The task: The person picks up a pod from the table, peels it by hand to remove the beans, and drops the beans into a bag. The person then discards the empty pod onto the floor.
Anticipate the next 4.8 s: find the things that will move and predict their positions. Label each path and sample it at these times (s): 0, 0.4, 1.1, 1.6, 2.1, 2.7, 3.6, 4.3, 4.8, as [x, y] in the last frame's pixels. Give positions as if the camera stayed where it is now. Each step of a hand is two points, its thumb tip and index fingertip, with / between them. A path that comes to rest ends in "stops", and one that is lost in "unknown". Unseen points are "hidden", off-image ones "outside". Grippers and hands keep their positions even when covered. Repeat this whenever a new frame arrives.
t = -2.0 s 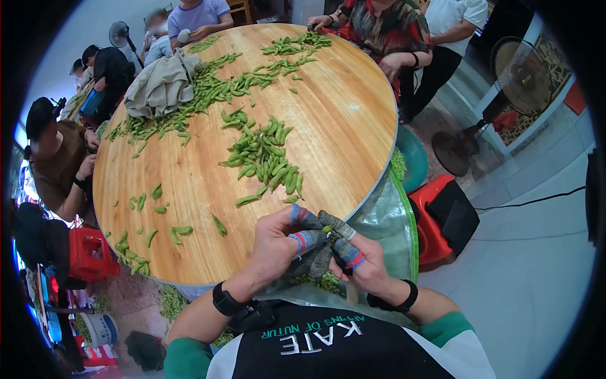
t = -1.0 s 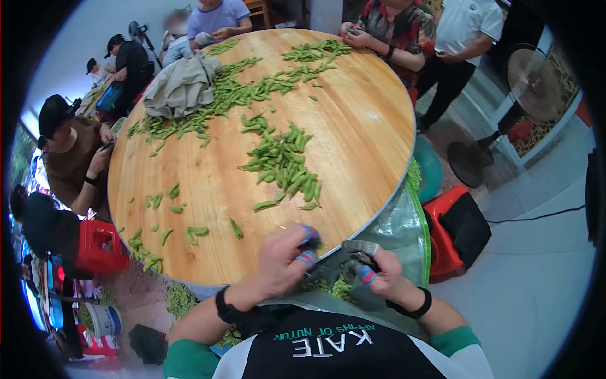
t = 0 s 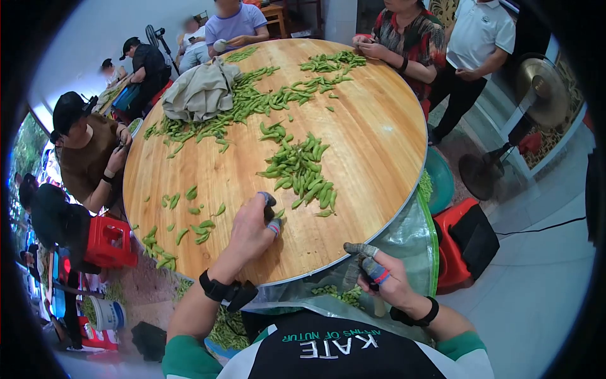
green soybean pod: [279, 214] [333, 233] [348, 237] [348, 246] [350, 245] [353, 243] [350, 247] [352, 267] [353, 260]
left hand: [275, 220]/[271, 208] [322, 244]/[322, 232] [336, 245]/[333, 237] [336, 243]/[328, 232] [335, 254]/[339, 241] [345, 254]/[347, 241] [343, 258]/[342, 247] [339, 275]/[353, 268] [337, 270]/[347, 262]
right hand: [368, 260]/[351, 248] [361, 249]/[343, 234] [362, 247]/[343, 241] [365, 250]/[344, 244] [365, 250]/[349, 246] [366, 249]/[348, 248] [365, 252]/[345, 250] [356, 268]/[358, 254] [359, 269]/[362, 252]

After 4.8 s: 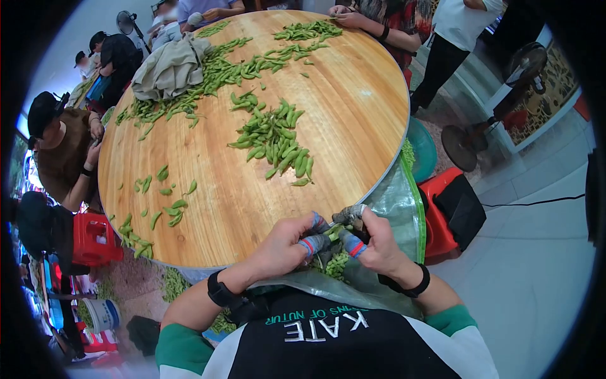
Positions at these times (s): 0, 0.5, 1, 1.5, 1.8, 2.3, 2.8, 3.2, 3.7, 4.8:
small knife with pale handle: hidden hidden [368, 283] [362, 287] [371, 277] [380, 267] [368, 262] [363, 269] stops
green soybean pod: [299, 183] [299, 183] [299, 183] [299, 183] [299, 183] [307, 180] [317, 177] [342, 202] [343, 209] [339, 211]
left hand: [318, 244]/[328, 235] [310, 253]/[322, 236] [161, 233]/[161, 226] [172, 186]/[174, 180] [241, 222]/[246, 208] [311, 178]/[314, 168] [309, 191]/[312, 184] [328, 212]/[330, 212] [330, 217]/[329, 214] [324, 223]/[327, 216]
right hand: [341, 241]/[343, 223] [346, 245]/[337, 230] [362, 234]/[348, 237] [360, 236]/[347, 243] [383, 221]/[359, 228] [385, 222]/[365, 217] [364, 214]/[344, 198] [362, 217]/[338, 205] [364, 221]/[338, 208] [348, 227]/[337, 210]

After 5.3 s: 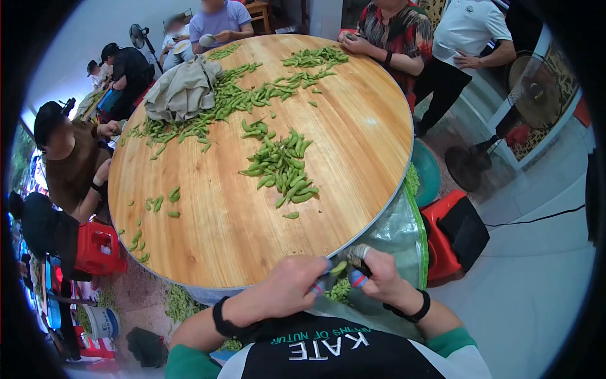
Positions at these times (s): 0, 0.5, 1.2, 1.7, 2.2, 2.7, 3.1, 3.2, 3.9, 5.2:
green soybean pod: hidden hidden [345, 227] [345, 234] [353, 248] [339, 238] [347, 240] [347, 240] [352, 256] [244, 227]
left hand: [317, 284]/[324, 272] [291, 196]/[289, 189] [340, 236]/[340, 226] [339, 240]/[337, 228] [345, 250]/[344, 237] [341, 248]/[348, 238] [340, 247]/[347, 241] [341, 248]/[346, 242] [341, 261]/[341, 255] [338, 238]/[339, 230]
right hand: [353, 272]/[349, 256] [350, 275]/[333, 256] [367, 240]/[346, 227] [362, 248]/[346, 228] [358, 257]/[354, 240] [374, 238]/[359, 231] [366, 247]/[346, 230] [365, 252]/[348, 232] [358, 271]/[353, 246] [364, 239]/[347, 236]

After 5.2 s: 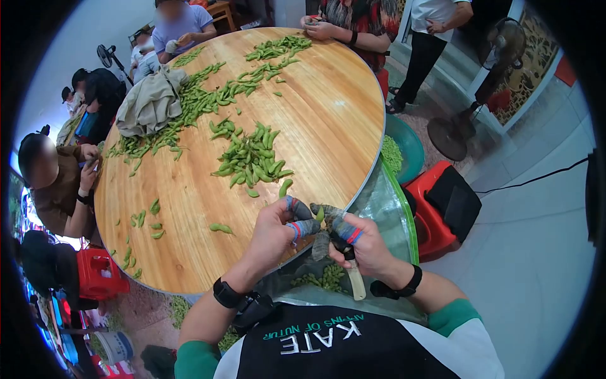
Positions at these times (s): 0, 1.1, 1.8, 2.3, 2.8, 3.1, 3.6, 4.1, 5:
small knife with pale handle: [353, 273] hidden [367, 273] [362, 278] hidden hidden hidden hidden [363, 280]
green soybean pod: [320, 215] [335, 232] [316, 228] [329, 230] [332, 240] [336, 238] [340, 252] [283, 245] [194, 227]
green soybean pod: [285, 188] [285, 188] [285, 188] [285, 188] [285, 188] [285, 188] [285, 188] [285, 188] [312, 212]
left hand: [312, 226]/[312, 217] [327, 236]/[328, 239] [322, 234]/[328, 224] [322, 238]/[326, 231] [324, 243]/[331, 240] [330, 239]/[334, 239] [326, 261]/[336, 257] [226, 242]/[222, 231] [285, 200]/[285, 191]
right hand: [339, 223]/[320, 223] [339, 242]/[335, 225] [348, 228]/[333, 222] [346, 242]/[327, 223] [345, 246]/[329, 228] [343, 249]/[333, 226] [341, 261]/[344, 245] [335, 268]/[322, 255] [348, 234]/[329, 219]

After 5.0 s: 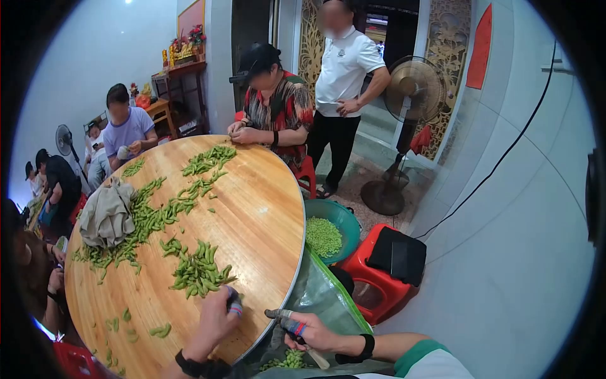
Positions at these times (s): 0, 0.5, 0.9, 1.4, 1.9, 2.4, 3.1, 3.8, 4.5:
small knife with pale handle: [312, 353] [304, 353] [307, 354] [309, 355] [312, 356] [311, 355] hidden hidden [294, 344]
green soybean pod: [251, 312] [266, 321] [266, 324] [282, 328] [279, 324] [276, 325] [271, 329] [220, 331] [174, 327]
left hand: [231, 304]/[230, 297] [262, 325]/[264, 321] [262, 328]/[264, 323] [277, 330]/[279, 327] [274, 335]/[278, 322] [272, 334]/[273, 326] [266, 329]/[269, 325] [179, 320]/[179, 312] [214, 317]/[208, 312]
right hand: [286, 322]/[269, 313] [284, 331]/[265, 315] [279, 329]/[265, 321] [287, 332]/[278, 318] [284, 328]/[277, 328] [287, 331]/[272, 315] [286, 333]/[268, 318] [297, 338]/[278, 328] [278, 325]/[259, 319]

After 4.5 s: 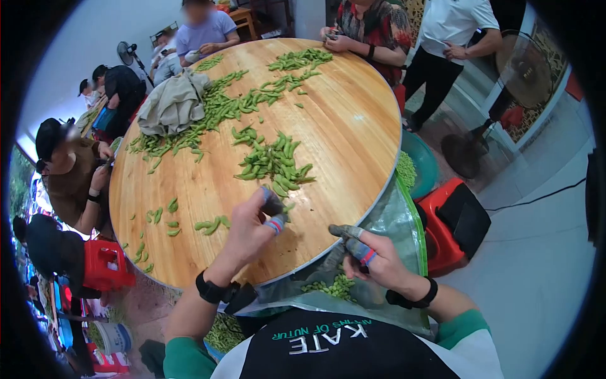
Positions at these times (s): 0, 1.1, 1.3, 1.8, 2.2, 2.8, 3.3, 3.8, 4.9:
small knife with pale handle: [364, 272] [369, 290] [371, 292] [368, 289] hidden hidden hidden [373, 292] [367, 288]
green soybean pod: [287, 208] [335, 242] [336, 243] [338, 242] [348, 249] [308, 248] [240, 231] [190, 216] [190, 216]
left hand: [281, 218]/[276, 211] [325, 245]/[325, 237] [328, 250]/[329, 236] [330, 244]/[331, 249] [336, 244]/[334, 255] [296, 255]/[300, 245] [225, 212]/[225, 195] [273, 208]/[277, 201] [289, 231]/[287, 226]
right hand: [355, 244]/[335, 231] [351, 247]/[331, 233] [353, 245]/[335, 234] [351, 253]/[335, 239] [341, 261]/[338, 243] [354, 265]/[344, 256] [356, 252]/[337, 239] stops

